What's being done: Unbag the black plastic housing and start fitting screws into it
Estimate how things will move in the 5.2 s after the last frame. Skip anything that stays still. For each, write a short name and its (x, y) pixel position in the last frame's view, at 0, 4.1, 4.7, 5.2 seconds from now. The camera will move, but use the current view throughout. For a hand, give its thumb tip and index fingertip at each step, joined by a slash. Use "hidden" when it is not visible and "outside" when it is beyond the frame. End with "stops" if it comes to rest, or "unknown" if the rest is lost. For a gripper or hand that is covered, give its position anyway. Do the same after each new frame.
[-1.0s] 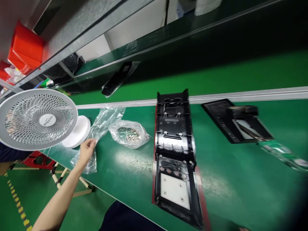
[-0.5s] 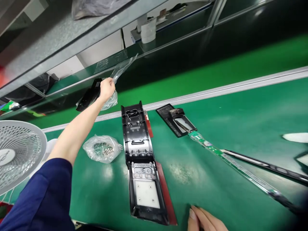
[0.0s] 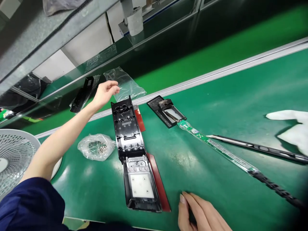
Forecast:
black plastic housing: (83, 94) (108, 223) (115, 202) (112, 201)
clear plastic bag: (89, 94) outside (111, 223) (106, 217)
left hand: (118, 88)/(119, 86) (57, 190)/(69, 188) (81, 181)/(89, 178) (84, 184)/(93, 188)
right hand: (181, 190)/(182, 192) (161, 195)/(124, 195) (117, 220)/(124, 190) (115, 223)/(121, 191)

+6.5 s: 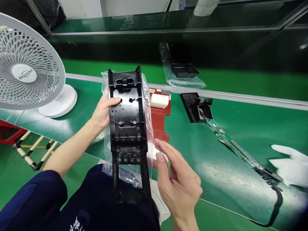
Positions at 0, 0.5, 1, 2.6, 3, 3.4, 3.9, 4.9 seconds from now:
black plastic housing: (128, 136) (122, 143) (163, 110) (159, 123) stops
clear plastic bag: (126, 132) (111, 133) (81, 111) (83, 116) stops
small metal screw: hidden hidden hidden hidden hidden hidden (196, 173) (178, 167)
left hand: (122, 99)/(119, 86) (122, 107)/(120, 88) (83, 77)/(88, 81) (110, 112)/(112, 110) (116, 108)/(120, 102) (125, 116)/(130, 115) (126, 112)/(127, 111) (135, 128)/(139, 126)
right hand: (161, 154)/(158, 144) (132, 137)/(127, 132) (168, 99)/(165, 104) (122, 109)/(122, 109) (130, 107)/(127, 108) (184, 145)/(178, 143) (199, 176)/(194, 168) (178, 166)/(180, 165)

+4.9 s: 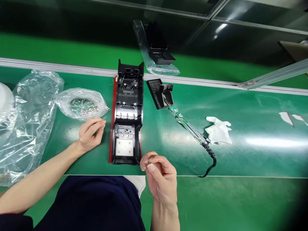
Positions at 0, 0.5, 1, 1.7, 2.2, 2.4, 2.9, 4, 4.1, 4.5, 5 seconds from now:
small metal screw: (148, 163) (149, 134) (152, 135) hidden hidden hidden hidden (136, 123) stops
left hand: (103, 125)/(106, 124) (104, 122)/(106, 122) (104, 123)/(107, 122) (104, 121)/(105, 120) (103, 121)/(105, 120) (104, 122)/(106, 119) (104, 122)/(106, 120) (123, 140)/(119, 134) (122, 140)/(118, 137) (122, 141)/(117, 138) (117, 138)/(116, 136)
right hand: (148, 162)/(150, 161) (147, 132)/(149, 128) (148, 133)/(150, 131) (138, 128)/(135, 129) (132, 122)/(132, 124) (133, 124)/(131, 124) (142, 129)/(140, 128) (163, 149)/(160, 150) (162, 150)/(161, 151) (163, 151)/(161, 151) (161, 149)/(159, 150)

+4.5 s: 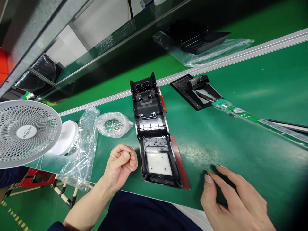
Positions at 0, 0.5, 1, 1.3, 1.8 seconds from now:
small metal screw: (130, 153) (132, 153) (138, 148) (142, 145) (147, 142)
left hand: (129, 153)/(129, 152) (131, 153)/(129, 151) (142, 142)/(143, 142) (144, 138)/(145, 140) (143, 144)/(145, 142)
right hand: (210, 173)/(209, 175) (207, 171)/(207, 174) (211, 174)/(210, 176) (216, 176)/(215, 178) (214, 176)/(212, 176)

